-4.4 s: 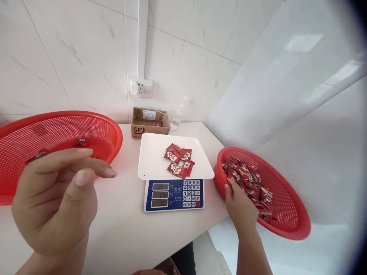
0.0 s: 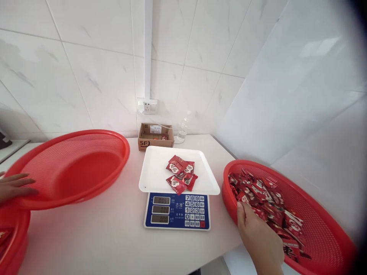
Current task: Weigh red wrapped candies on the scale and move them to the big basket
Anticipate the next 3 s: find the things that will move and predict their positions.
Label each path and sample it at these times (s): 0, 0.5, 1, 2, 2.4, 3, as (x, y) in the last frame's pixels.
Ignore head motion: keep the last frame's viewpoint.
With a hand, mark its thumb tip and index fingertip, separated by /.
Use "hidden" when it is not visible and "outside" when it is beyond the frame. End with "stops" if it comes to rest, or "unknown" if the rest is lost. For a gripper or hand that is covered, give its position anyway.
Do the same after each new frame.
red candy packet with white label: (175, 165) (175, 165) (175, 165) (164, 154) (149, 157) (128, 162)
bunch of red candy packets: (182, 180) (182, 180) (182, 180) (182, 180) (182, 180) (191, 171)

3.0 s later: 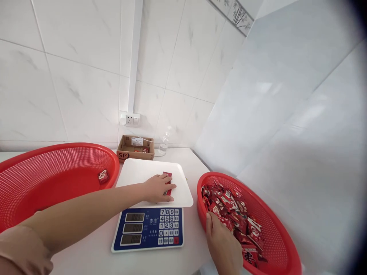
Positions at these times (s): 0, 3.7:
bunch of red candy packets: (167, 184) (57, 202)
left hand: (174, 200)/(176, 187) (100, 208)/(103, 210)
right hand: (209, 217)/(209, 216) (173, 176)/(173, 170)

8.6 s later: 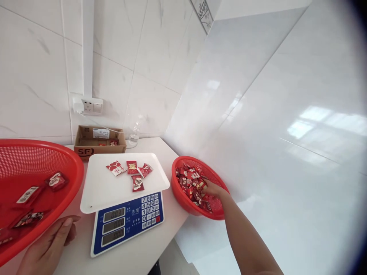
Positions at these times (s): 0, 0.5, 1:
large red candy packet: (200, 185) (206, 176) (155, 169)
right hand: (201, 190)/(199, 180) (207, 173)/(205, 168) (160, 169)/(155, 163)

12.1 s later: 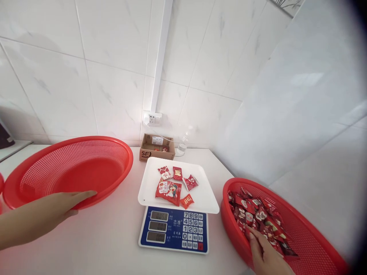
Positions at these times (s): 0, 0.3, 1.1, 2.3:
large red candy packet: (169, 191) (169, 191) (168, 190) (100, 171)

